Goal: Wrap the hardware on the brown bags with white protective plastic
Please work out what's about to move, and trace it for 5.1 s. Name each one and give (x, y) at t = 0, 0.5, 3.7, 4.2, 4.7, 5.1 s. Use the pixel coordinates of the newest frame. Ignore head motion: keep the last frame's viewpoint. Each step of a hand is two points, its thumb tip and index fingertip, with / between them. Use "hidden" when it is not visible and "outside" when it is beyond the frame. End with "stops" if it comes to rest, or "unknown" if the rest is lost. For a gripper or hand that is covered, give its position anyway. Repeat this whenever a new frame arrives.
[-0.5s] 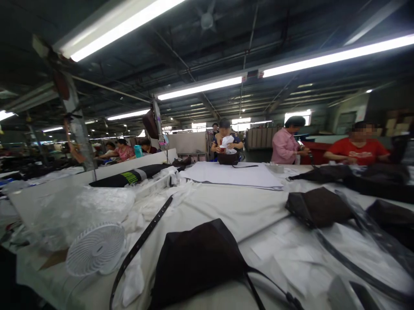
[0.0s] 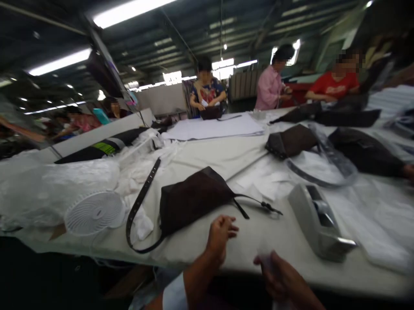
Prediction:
small clear plastic sleeve: (268, 274) (287, 262) hidden hidden (235, 234) (236, 230)
left hand: (231, 220)/(235, 222) (245, 205)/(244, 208) unknown
right hand: (268, 255)/(257, 268) (287, 233)/(271, 239) unknown

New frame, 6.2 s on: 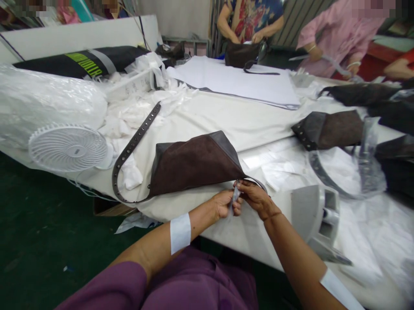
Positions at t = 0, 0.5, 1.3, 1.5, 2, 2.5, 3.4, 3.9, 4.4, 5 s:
brown bag with studded strap: (195, 163) (197, 165) (196, 165) (197, 166) (195, 171) (200, 167) (191, 173) stops
small clear plastic sleeve: (234, 200) (236, 199) (230, 212) (230, 212) (235, 210) (237, 216) (231, 214) stops
left hand: (243, 194)/(241, 198) (226, 193)/(225, 193) (240, 190)/(235, 194) (238, 189)/(232, 194) (239, 190)/(230, 189) (246, 196)/(238, 195) (244, 196)/(234, 196) stops
right hand: (235, 185)/(238, 185) (235, 187)/(236, 187) (235, 189)/(236, 192) (234, 187)/(237, 192) (240, 180)/(237, 184) (239, 191)/(240, 195) unknown

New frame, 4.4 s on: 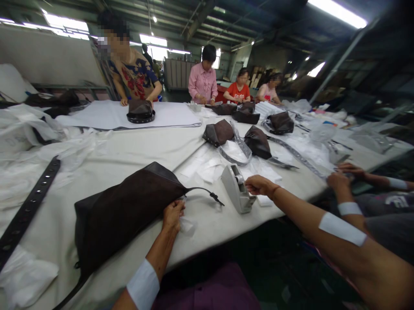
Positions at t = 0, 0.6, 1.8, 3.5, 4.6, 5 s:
brown bag with studded strap: (126, 211) (126, 210) (132, 204) hidden hidden (141, 211)
small clear plastic sleeve: (186, 222) (186, 221) (182, 218) hidden hidden (199, 231)
left hand: (186, 199)/(183, 204) (186, 198)/(182, 203) (181, 205)/(181, 207) unknown

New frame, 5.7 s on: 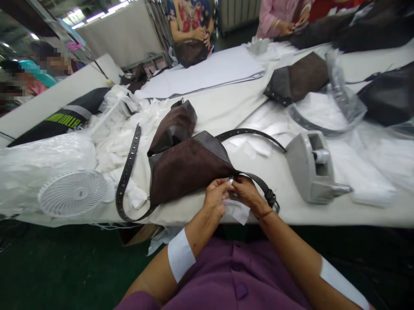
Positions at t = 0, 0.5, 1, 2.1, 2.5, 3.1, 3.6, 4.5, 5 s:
small clear plastic sleeve: (235, 205) (234, 206) (233, 209) (246, 204) (246, 209) (242, 190) (249, 213) (252, 217) (247, 211)
left hand: (233, 183)/(226, 184) (233, 185)/(224, 184) (235, 187)/(225, 183) (224, 186)/(224, 190) (227, 188)/(230, 188) (241, 182)/(245, 183) (225, 188)/(234, 181) (234, 188)/(230, 193) (237, 188)/(232, 194)
right hand: (229, 182)/(229, 186) (236, 186)/(237, 185) (230, 187)/(234, 192) (235, 186)/(236, 186) (236, 185)/(240, 187) (243, 186)/(241, 190) unknown

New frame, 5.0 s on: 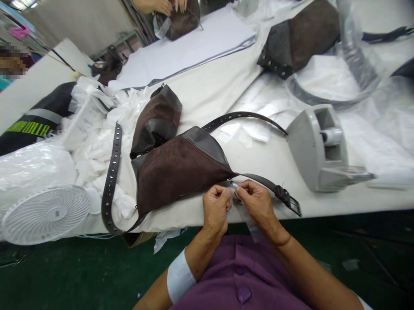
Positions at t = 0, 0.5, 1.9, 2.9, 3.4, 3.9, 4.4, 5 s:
brown bag with studded strap: (179, 171) (184, 172) (186, 163) (112, 12) (201, 72) (206, 74) (209, 75) (208, 78)
small clear plastic sleeve: (246, 214) (238, 195) hidden hidden hidden hidden hidden hidden
long clear plastic sleeve: hidden hidden hidden hidden hidden (405, 152) (405, 152) outside
right hand: (235, 188)/(236, 191) (242, 189)/(239, 190) (222, 182)/(226, 180) (186, 140)/(177, 115) (205, 197)/(201, 192) outside (395, 178)/(410, 168) outside

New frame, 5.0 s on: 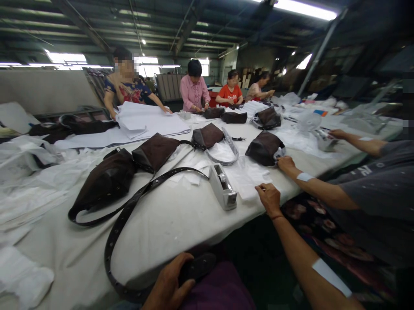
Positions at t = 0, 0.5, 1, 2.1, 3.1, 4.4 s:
brown bag with studded strap: (155, 152) (152, 155) (144, 158) (127, 166) (118, 170) (144, 153)
long clear plastic sleeve: (249, 183) (236, 198) (209, 193) (200, 199) (205, 198) (220, 195)
left hand: (189, 283)/(195, 262) (199, 220)/(198, 218) (188, 223)/(189, 219) (188, 223)/(179, 230) (152, 238)/(157, 220) (164, 270)/(172, 234)
right hand: (256, 188)/(257, 190) (239, 192)/(242, 191) (206, 195)/(215, 193) (189, 220)/(194, 216) (189, 215)/(193, 218) (193, 236)/(199, 236)

